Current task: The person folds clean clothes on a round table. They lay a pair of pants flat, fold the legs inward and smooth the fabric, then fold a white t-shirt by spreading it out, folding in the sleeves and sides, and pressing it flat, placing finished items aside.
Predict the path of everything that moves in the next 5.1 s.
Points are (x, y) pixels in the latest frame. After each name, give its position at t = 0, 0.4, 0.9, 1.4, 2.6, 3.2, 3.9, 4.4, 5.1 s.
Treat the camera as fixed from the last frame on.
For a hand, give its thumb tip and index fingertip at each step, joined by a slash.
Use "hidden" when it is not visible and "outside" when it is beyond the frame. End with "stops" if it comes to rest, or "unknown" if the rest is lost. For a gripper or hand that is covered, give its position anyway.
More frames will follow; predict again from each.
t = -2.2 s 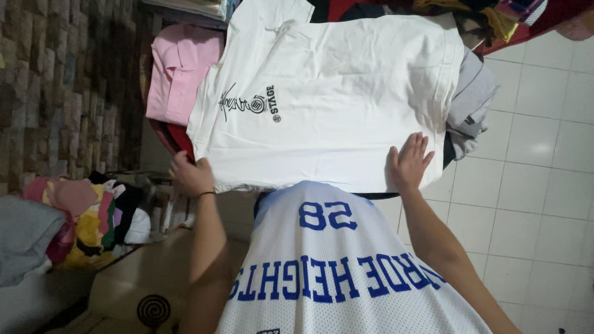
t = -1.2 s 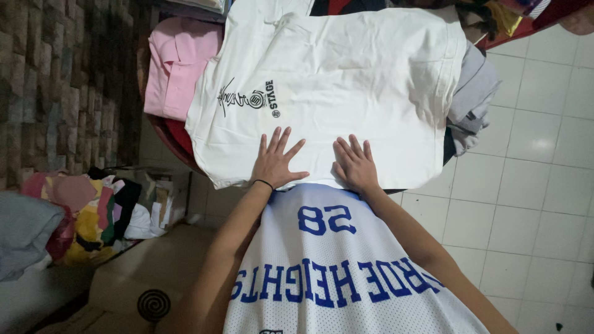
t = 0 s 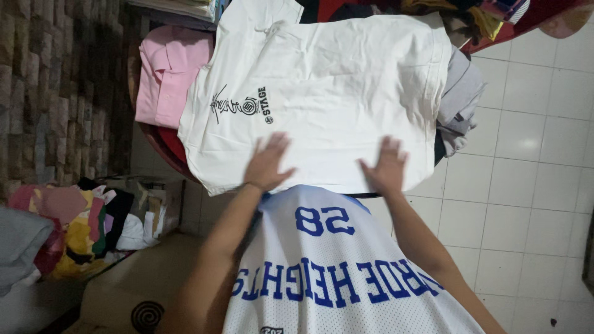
white t-shirt: (314, 102) (317, 99) (315, 99) (315, 99) (315, 103) (316, 108) (312, 102) (320, 81) (326, 84)
left hand: (294, 169)/(286, 137) (222, 161)/(189, 154) (268, 161)/(253, 135) (300, 140)/(297, 114) (211, 165)/(187, 165) (238, 211)/(234, 222) (181, 155)/(185, 147) (199, 131)/(183, 126) (155, 128)/(156, 130)
right hand: (359, 162)/(390, 136) (387, 156)/(411, 144) (343, 158)/(359, 134) (307, 142)/(311, 118) (411, 159)/(441, 157) (423, 180)/(432, 182) (468, 147)/(464, 140) (433, 120)/(435, 119) (479, 126)/(480, 124)

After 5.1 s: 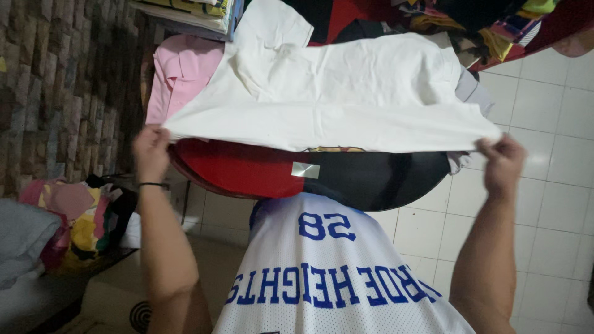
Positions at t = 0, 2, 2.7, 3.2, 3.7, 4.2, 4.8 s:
white t-shirt: (334, 95) (342, 84) (326, 125) (326, 124) (328, 117) stops
left hand: (167, 131)/(168, 133) (125, 128)/(109, 120) (204, 173)/(193, 170) (201, 174)/(192, 171) (296, 165)/(289, 139) (276, 164)/(272, 145) (323, 180)/(323, 138)
right hand: (483, 141)/(483, 139) (528, 144)/(540, 151) (441, 182)/(447, 180) (447, 187)/(456, 183) (335, 161)/(341, 140) (369, 158)/(375, 143) (327, 158)/(333, 133)

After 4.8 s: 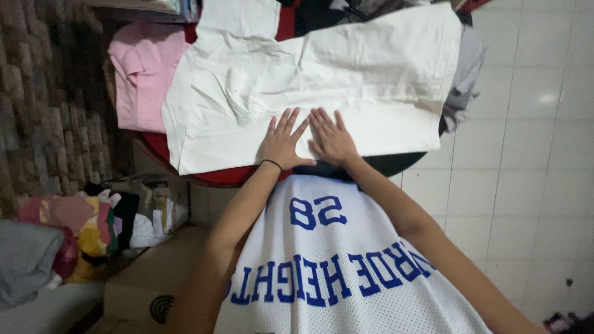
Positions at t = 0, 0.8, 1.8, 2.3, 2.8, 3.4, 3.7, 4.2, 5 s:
white t-shirt: (311, 93) (308, 91) (306, 93) (306, 91) (306, 90) (307, 91) (301, 85) (289, 83) (297, 91)
left hand: (313, 162)/(307, 117) (271, 144)/(259, 124) (210, 156)/(184, 142) (283, 146)/(275, 120) (308, 159)/(292, 113) (305, 161)/(290, 114) (301, 156)/(284, 109) (291, 155)/(275, 107) (271, 147)/(255, 117)
right hand: (314, 137)/(318, 110) (327, 137)/(333, 113) (380, 129)/(398, 105) (312, 141)/(314, 116) (349, 129)/(364, 104) (318, 132)/(325, 104) (377, 114)/(393, 89) (326, 134)/(333, 106) (325, 128)/(335, 100)

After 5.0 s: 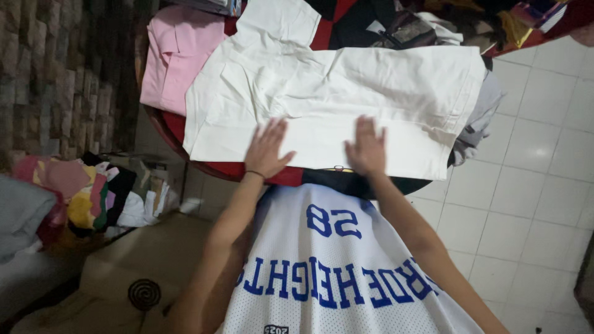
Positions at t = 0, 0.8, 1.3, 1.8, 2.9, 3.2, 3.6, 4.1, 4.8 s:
left hand: (293, 153)/(282, 122) (265, 131)/(248, 105) (262, 130)/(249, 103) (261, 128)/(249, 102) (260, 127)/(249, 101) (261, 128)/(249, 102) (262, 108)/(253, 92) (243, 71)/(236, 53) (225, 127)/(227, 119)
right hand: (347, 143)/(361, 118) (313, 145)/(326, 122) (318, 142)/(333, 119) (318, 141)/(332, 118) (318, 141)/(332, 117) (318, 141)/(332, 118) (301, 115)/(308, 93) (286, 94)/(294, 100) (295, 120)/(289, 116)

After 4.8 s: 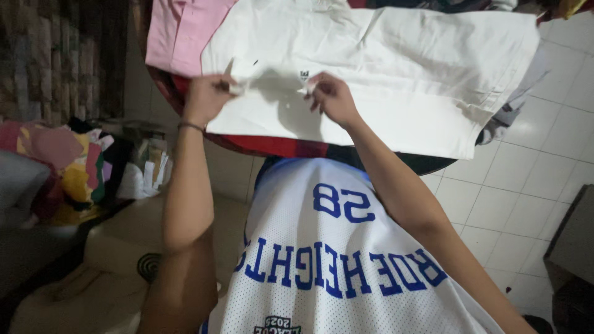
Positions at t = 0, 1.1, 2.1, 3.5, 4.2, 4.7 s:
left hand: (235, 94)/(238, 85) (241, 113)/(235, 65) (283, 107)/(274, 78) (298, 120)/(280, 72) (297, 113)/(288, 77) (293, 123)/(290, 97)
right hand: (315, 90)/(309, 85) (304, 115)/(307, 84) (291, 116)/(303, 83) (322, 80)/(315, 87) (316, 83)/(322, 77) (298, 108)/(295, 80)

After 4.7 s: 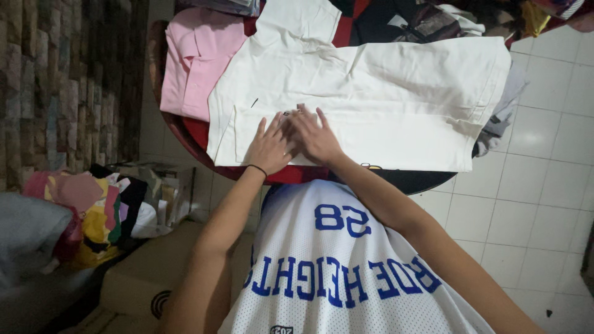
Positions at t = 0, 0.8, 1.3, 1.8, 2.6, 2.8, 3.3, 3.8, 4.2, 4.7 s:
left hand: (294, 152)/(290, 129) (292, 154)/(276, 113) (296, 157)/(290, 129) (270, 145)/(254, 118) (261, 137)/(243, 109) (289, 145)/(277, 117) (272, 146)/(260, 119) (276, 146)/(262, 119) (276, 142)/(263, 115) (288, 51)/(282, 26)
right hand: (297, 138)/(292, 114) (354, 137)/(373, 115) (302, 157)/(306, 128) (414, 138)/(439, 124) (405, 137)/(427, 120) (372, 138)/(388, 117) (370, 144)/(388, 122) (333, 154)/(344, 127) (428, 142)/(455, 128) (482, 75)/(492, 58)

